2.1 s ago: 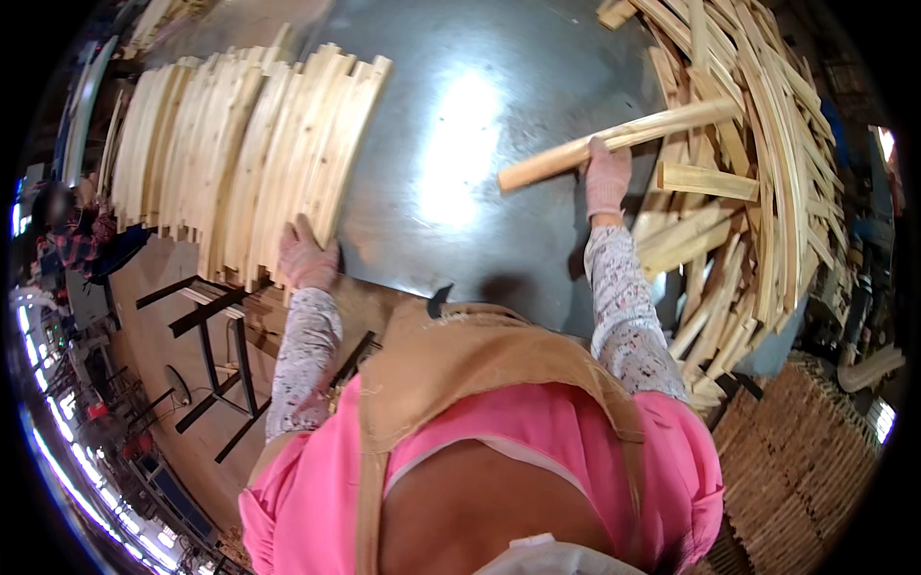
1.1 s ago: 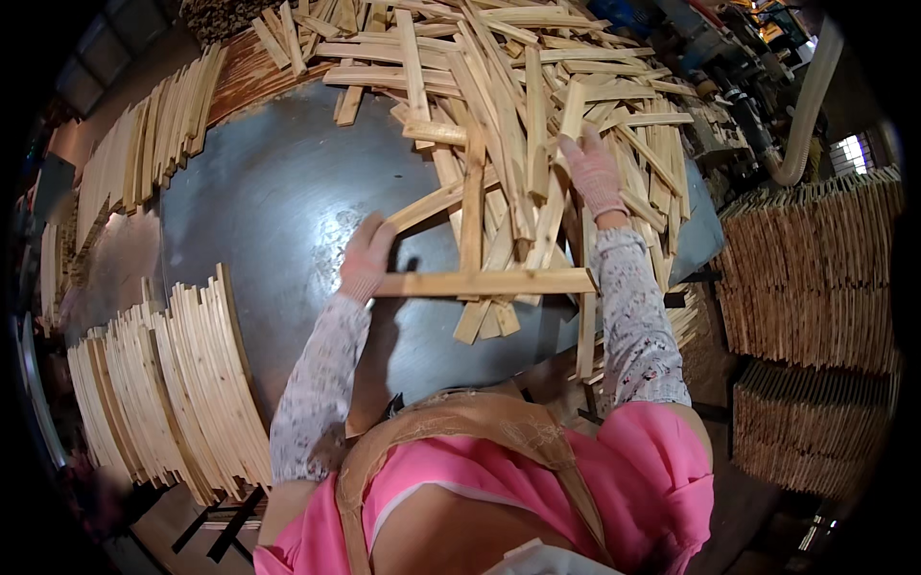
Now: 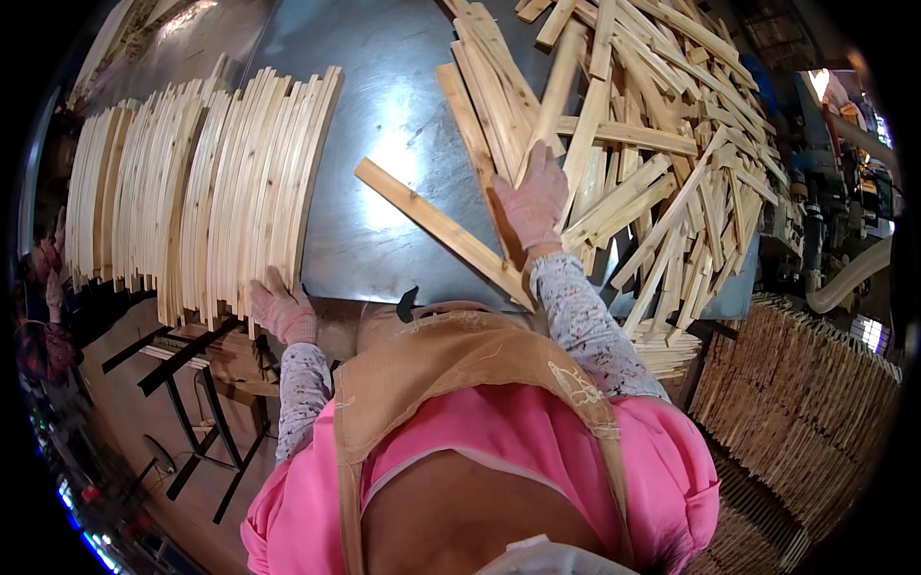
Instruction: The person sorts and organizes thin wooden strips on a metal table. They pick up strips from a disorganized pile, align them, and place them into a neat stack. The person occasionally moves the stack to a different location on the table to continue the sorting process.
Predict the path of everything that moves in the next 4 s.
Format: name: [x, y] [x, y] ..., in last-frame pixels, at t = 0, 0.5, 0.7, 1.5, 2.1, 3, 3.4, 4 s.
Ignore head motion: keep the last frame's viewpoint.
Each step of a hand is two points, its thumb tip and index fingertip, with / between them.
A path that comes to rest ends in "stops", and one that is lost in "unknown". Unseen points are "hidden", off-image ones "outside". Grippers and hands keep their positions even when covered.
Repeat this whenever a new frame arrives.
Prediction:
knotted tan wooden strip: [443, 231] [443, 231] [443, 231] [456, 243] [366, 181] [320, 179] hidden hidden
tan wooden strip: [554, 101] [372, 164] [377, 155] [319, 165] [319, 165] hidden hidden hidden
curved pale wooden strip: [507, 72] [507, 72] [507, 72] [507, 72] [530, 83] [599, 112] [599, 112] [575, 106]
pale wooden strip: hidden [497, 116] [497, 116] [497, 116] [497, 116] [497, 116] [486, 119] [316, 184]
left hand: [304, 286]/[276, 269] [390, 196]/[385, 198] [328, 248]/[313, 226] [423, 220]/[436, 199] [353, 262]/[328, 246] [379, 224]/[361, 201] [451, 215]/[447, 200] [521, 249]/[526, 228]
right hand: [503, 178]/[541, 140] [455, 159]/[478, 130] [540, 129]/[551, 104] [502, 104]/[532, 80] [544, 159]/[535, 144] [542, 85]/[547, 73] [509, 222]/[528, 189] [541, 124]/[527, 109]

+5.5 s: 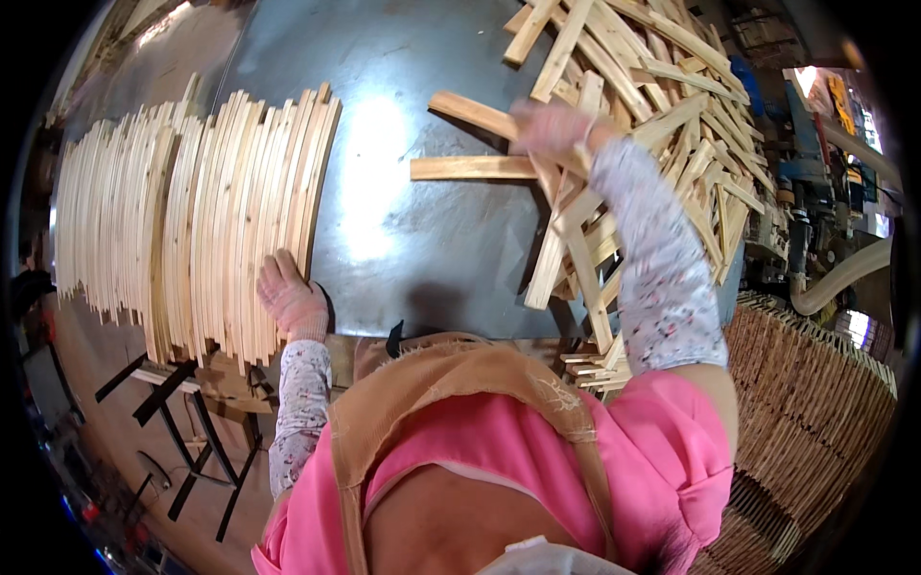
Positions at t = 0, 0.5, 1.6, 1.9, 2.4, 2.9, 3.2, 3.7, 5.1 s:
tan wooden strip: [511, 128] [481, 204] [325, 212] [332, 224] [332, 224] hidden hidden hidden hidden
golden wooden strip: [497, 168] [497, 168] [497, 168] [497, 168] [497, 168] [527, 201] [418, 145] [339, 215] hidden
long curved wooden strip: hidden [683, 179] [654, 208] [624, 186] outside [576, 5] hidden hidden hidden
bunch of long wooden strips: hidden [617, 83] [617, 83] [617, 83] [617, 83] outside outside [509, 161] [353, 226]
left hand: [309, 279]/[281, 248] [417, 270]/[401, 260] [324, 248]/[298, 205] [426, 219]/[417, 184] [418, 242]/[404, 209] [443, 245]/[435, 224] [414, 260]/[381, 254] [341, 305]/[314, 293] [358, 305]/[338, 277]
right hand: [524, 130]/[520, 101] [547, 200]/[560, 171] [628, 277]/[635, 275] [609, 266]/[598, 246] [549, 30]/[549, 12] [530, 31]/[527, 7] outside [521, 107]/[493, 110] [369, 227]/[383, 202]

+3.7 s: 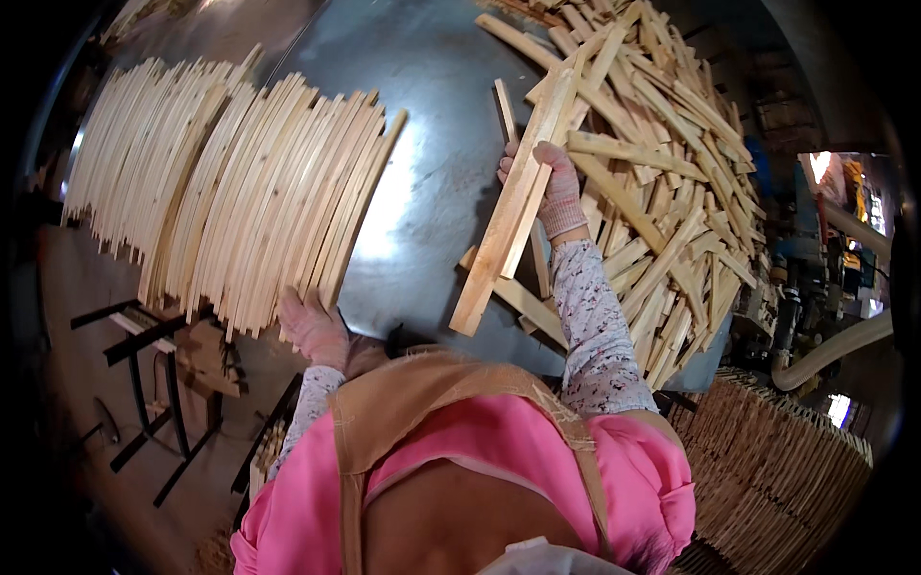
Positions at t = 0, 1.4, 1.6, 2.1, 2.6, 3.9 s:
bunch of long wooden strips: [524, 180] [371, 223] [384, 229] [350, 197] [230, 228] [617, 321]
left hand: [339, 301]/[315, 284] [355, 305]/[342, 273] [353, 321]/[341, 284] [315, 303]/[310, 274] [260, 228]/[263, 193] [536, 341]/[548, 316]
right hand: [537, 144]/[511, 144] [380, 233]/[396, 214] [389, 242]/[386, 234] [356, 262]/[381, 238] [306, 210]/[304, 192] [597, 303]/[575, 297]

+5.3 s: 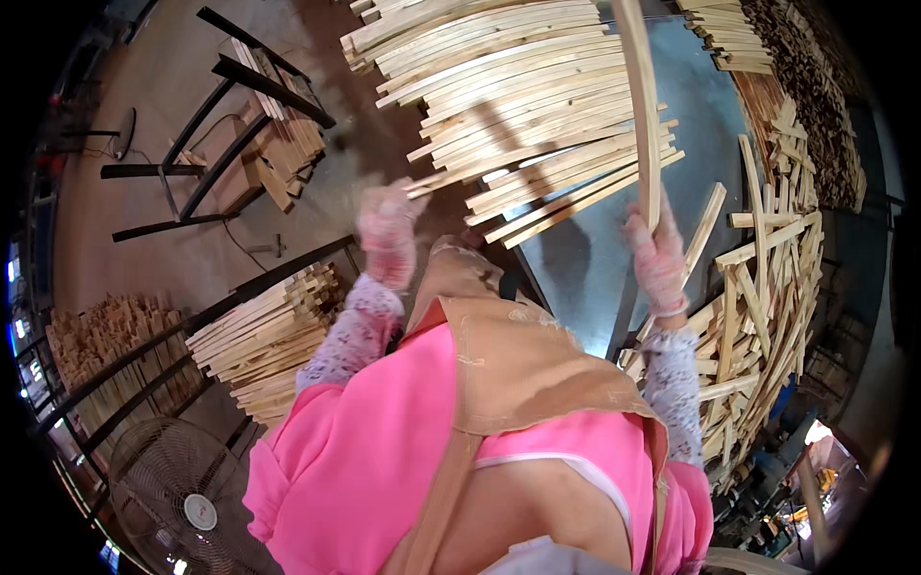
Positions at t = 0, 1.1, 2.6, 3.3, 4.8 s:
batch of aligned wooden strips: [540, 122] [540, 122] [540, 122] [540, 122] [607, 191]
bunch of long wooden strips: [643, 108] [665, 418] hidden hidden hidden
curved tan wooden strip: hidden hidden hidden [413, 25] [492, 131]
left hand: [408, 196]/[407, 186] [735, 396]/[730, 385] [646, 346]/[636, 335] [369, 89]/[346, 94] [431, 182]/[446, 188]
right hand: [637, 218]/[648, 188] [600, 453]/[625, 439] [589, 379]/[620, 374] [651, 239]/[667, 237] [654, 230]/[662, 231]

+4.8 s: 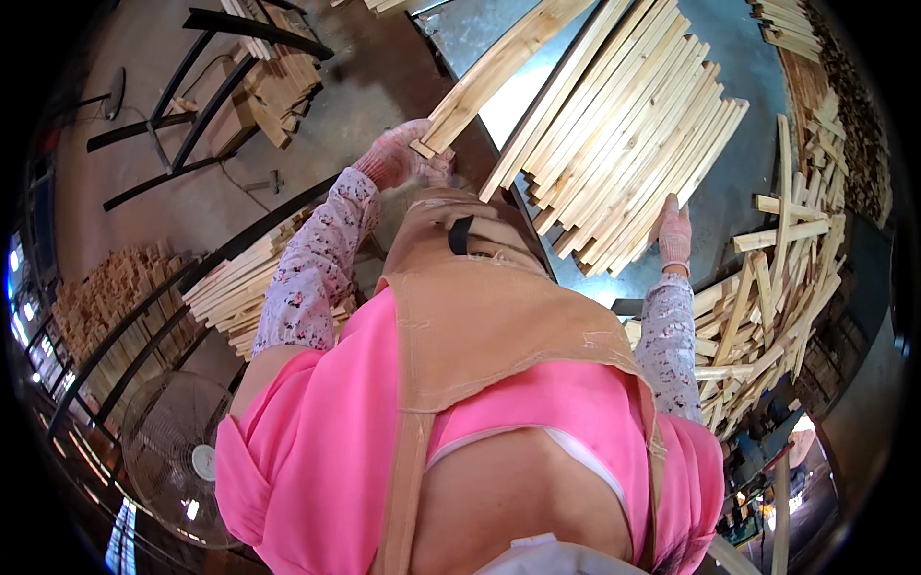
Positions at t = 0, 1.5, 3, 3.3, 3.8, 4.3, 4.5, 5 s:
batch of aligned wooden strips: [626, 144] [636, 154] [636, 154] [636, 154] [639, 127] [662, 108] [781, 92] [702, 165]
long knotted wooden strip: hidden [620, 352] [534, 415] hidden hidden hidden hidden hidden
curved tan wooden strip: [497, 69] [530, 34] hidden hidden [544, 63] hidden hidden hidden
left hand: [423, 124]/[442, 129] [493, 91]/[488, 86] [510, 117]/[504, 93] [494, 104]/[481, 76] [585, 37]/[571, 6] [634, 44]/[629, 9] [744, 0]/outside outside
right hand: [673, 195]/[681, 197] [632, 364]/[640, 346] [526, 395]/[524, 393] [545, 398]/[544, 395] [693, 174]/[716, 177] [709, 168]/[724, 162] [800, 196]/[819, 197] [725, 227]/[754, 223]

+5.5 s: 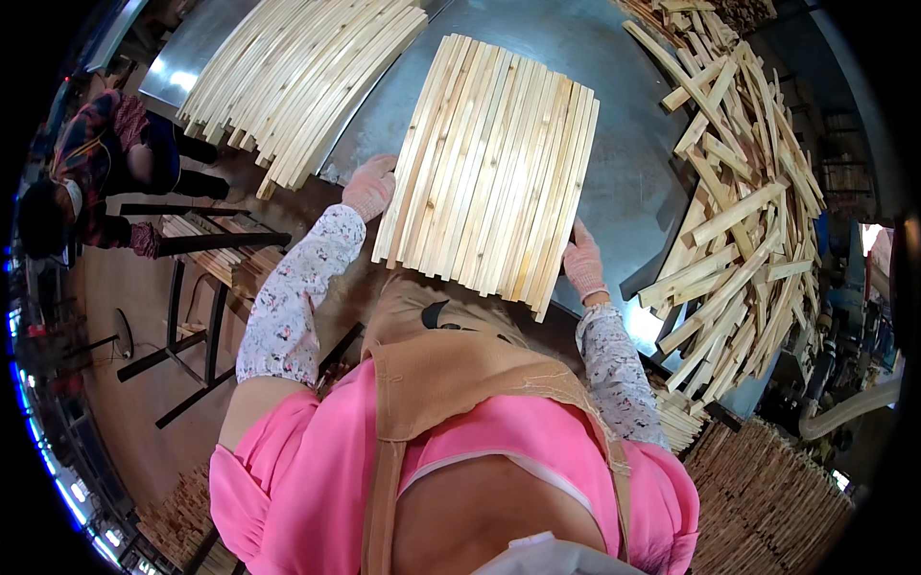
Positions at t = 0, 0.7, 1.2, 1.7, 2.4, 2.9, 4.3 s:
batch of aligned wooden strips: [489, 172] [389, 89] [324, 78] [310, 37] [314, 44] stops
small bunch of wooden strips: hidden hidden hidden hidden [565, 87] [530, 78] [512, 99]
brown-streaked wooden strip: hidden hidden hidden hidden [697, 71] [628, 95] hidden
left hand: [389, 172]/[394, 158] [319, 99]/[317, 91] [267, 73]/[263, 74] [321, 62]/[313, 46] [580, 92]/[577, 100] [542, 76]/[548, 94] [499, 95]/[524, 109]
right hand: [562, 234]/[565, 212] [448, 134]/[477, 115] [362, 107]/[393, 92] [471, 72]/[481, 67] [648, 66]/[640, 66] [654, 94]/[665, 110] [538, 67]/[539, 71]

